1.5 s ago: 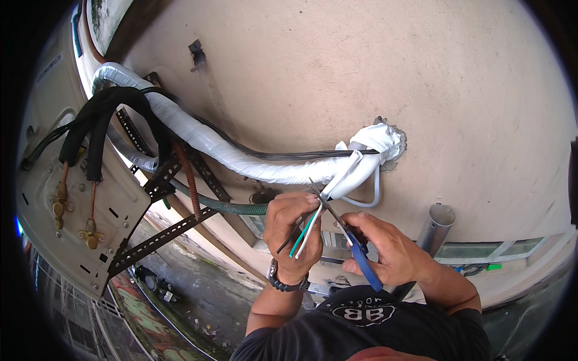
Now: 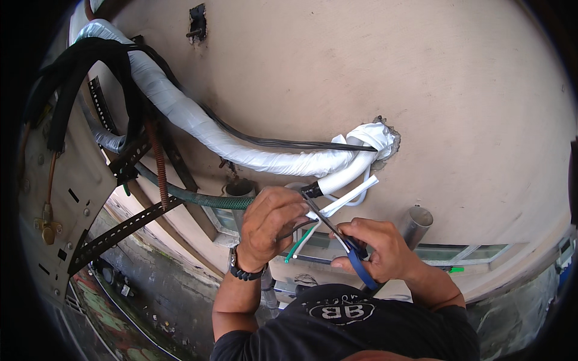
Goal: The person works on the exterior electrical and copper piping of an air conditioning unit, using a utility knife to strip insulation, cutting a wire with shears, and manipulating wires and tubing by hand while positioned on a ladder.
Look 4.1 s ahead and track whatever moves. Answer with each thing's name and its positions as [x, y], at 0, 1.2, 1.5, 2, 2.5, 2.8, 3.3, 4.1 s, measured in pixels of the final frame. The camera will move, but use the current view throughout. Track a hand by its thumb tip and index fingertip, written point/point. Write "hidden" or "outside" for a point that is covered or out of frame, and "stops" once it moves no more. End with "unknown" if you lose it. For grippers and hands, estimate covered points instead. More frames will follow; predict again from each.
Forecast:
blue-handled scissors: [343, 241] [312, 248] [310, 248] [310, 248] [309, 255] [306, 246] [304, 252] [293, 247]
white electrical cable: [316, 217] [257, 200] [256, 199] [256, 199] [255, 200] [257, 197] [254, 199] [246, 203]
left hand: [303, 212]/[303, 206] [253, 224]/[247, 212] [248, 225]/[244, 214] [252, 224]/[244, 213] [252, 225]/[245, 215] [275, 227]/[265, 226] [275, 234]/[262, 233] [271, 252]/[265, 222]
right hand: [334, 266]/[338, 231] [314, 270]/[309, 229] [312, 273]/[306, 231] [312, 275]/[305, 232] [309, 281]/[302, 235] [308, 274]/[299, 225] [304, 270]/[304, 238] [291, 282]/[276, 248]

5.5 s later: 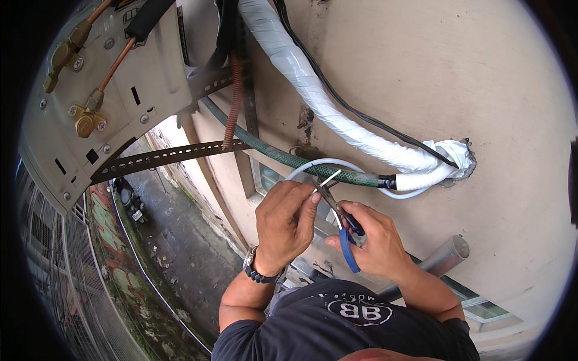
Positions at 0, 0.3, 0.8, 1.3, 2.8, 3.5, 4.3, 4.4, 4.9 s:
blue-handled scissors: [340, 219] [340, 219] [342, 220] [342, 221] [344, 232] [345, 229] [361, 228] [365, 237] [348, 232]
left hand: [316, 195]/[314, 191] [317, 196]/[316, 193] [319, 200]/[315, 200] [321, 205]/[316, 203] [323, 193]/[319, 190] [344, 225]/[318, 211] [344, 224]/[319, 217] [337, 215]/[323, 209] [330, 203]/[332, 196]
right hand: [327, 243]/[341, 207] [327, 245]/[340, 205] [331, 245]/[341, 210] [333, 240]/[342, 208] [329, 253]/[343, 217] [330, 254]/[342, 219] [344, 247]/[355, 218] [346, 257]/[358, 223] [332, 257]/[348, 219]

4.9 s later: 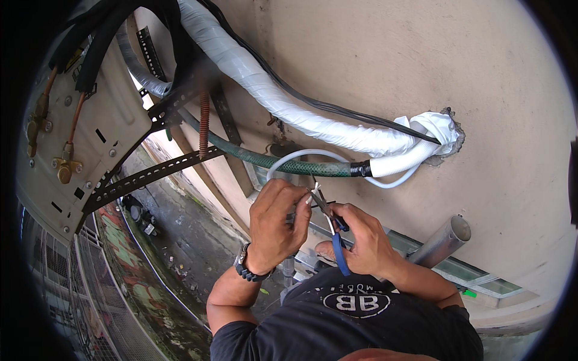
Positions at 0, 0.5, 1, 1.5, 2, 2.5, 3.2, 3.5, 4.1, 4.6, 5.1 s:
blue-handled scissors: [332, 225] [332, 220] [359, 209] [345, 231] [340, 232] [338, 234] [333, 226] [332, 230] [330, 232] [345, 221] [331, 210]
left hand: [307, 197]/[306, 191] [314, 200]/[311, 194] [323, 222]/[302, 214] [323, 219]/[310, 203] [333, 226]/[300, 219] [301, 203]/[303, 190] [325, 222]/[308, 206] [327, 229]/[301, 216] [323, 233]/[292, 220] [315, 219]/[303, 211] [318, 230]/[315, 222]
right hand: [318, 252]/[331, 211] [318, 244]/[332, 209] [335, 230]/[345, 208] [331, 256]/[340, 213] [326, 254]/[338, 224] [328, 262]/[334, 224] [317, 249]/[331, 217] [315, 253]/[329, 222] [318, 258]/[327, 228] [327, 245]/[333, 212] [324, 220]/[330, 193]

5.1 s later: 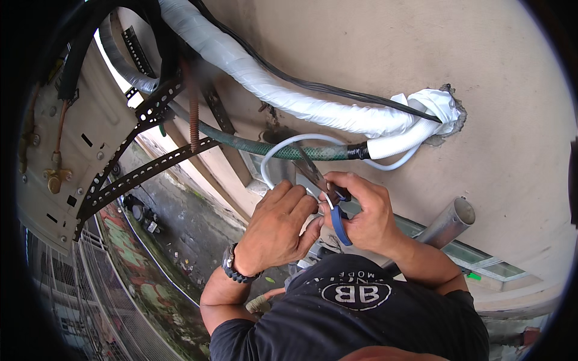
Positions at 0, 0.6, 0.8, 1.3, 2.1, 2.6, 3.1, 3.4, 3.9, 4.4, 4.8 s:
blue-handled scissors: [329, 197] [340, 204] [335, 203] [340, 227] [333, 219] [338, 227] [337, 231] [335, 227] [334, 229] [331, 221] [343, 220]
left hand: [316, 218]/[313, 210] [329, 237]/[307, 231] [321, 231]/[306, 225] [308, 209]/[309, 205] [327, 216]/[305, 220] [309, 213]/[306, 211] [311, 227]/[296, 227] [331, 218]/[289, 223] [329, 225]/[291, 220] [326, 210]/[287, 221] [305, 201]/[293, 204]
right hand: [322, 207]/[327, 179] [325, 228]/[327, 200] [322, 225]/[326, 196] [333, 255]/[336, 217] [323, 245]/[329, 212] [333, 256]/[332, 212] [331, 252]/[331, 218] [325, 246]/[333, 215] [328, 251]/[330, 217] [323, 243]/[331, 215] [333, 247]/[338, 212]

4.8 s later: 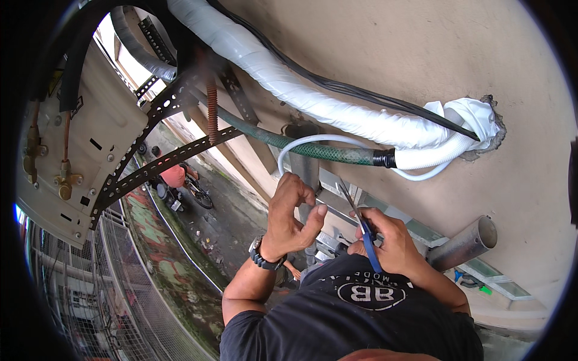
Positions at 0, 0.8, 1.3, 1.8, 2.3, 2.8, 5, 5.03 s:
blue-handled scissors: [361, 224] [493, 294] [505, 281] [448, 213] [280, 176] [272, 165] [259, 159] [259, 154]
white electrical cable: [291, 145] [281, 139] [273, 132] stops
orange corrugated conduit: [212, 101] [212, 101] [212, 101] [217, 89] stops
left hand: [324, 203]/[310, 204] [301, 214]/[299, 187] [201, 142]/[200, 132] [220, 101]/[233, 90] [220, 105]/[239, 86] [222, 108]/[238, 86] [226, 118]/[241, 91] [226, 119]/[242, 91]
right hand: [347, 251]/[358, 214] [486, 322]/[486, 274] [491, 322]/[493, 258] [420, 296]/[431, 200] [259, 182]/[274, 189] [251, 175]/[277, 167] [249, 171]/[270, 179] [249, 167]/[269, 175]

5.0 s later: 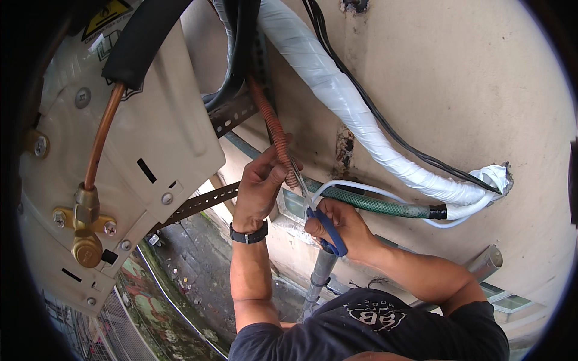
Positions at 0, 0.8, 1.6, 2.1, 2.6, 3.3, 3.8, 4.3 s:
blue-handled scissors: [311, 208] [303, 202] [299, 193] [313, 211] [363, 205] [343, 225] [332, 224] [321, 227]
left hand: [283, 167]/[288, 138] [283, 175]/[285, 146] [279, 161]/[285, 141] [276, 158]/[280, 141] [264, 146]/[280, 134] [266, 143]/[282, 131] [273, 146]/[285, 132] [272, 148]/[285, 128]
right hand: [305, 221]/[316, 229] [291, 213]/[300, 218] [291, 203]/[296, 211] [307, 221]/[314, 234] [341, 240]/[365, 217] [341, 241]/[349, 250] [326, 245]/[345, 243] [320, 243]/[325, 248]

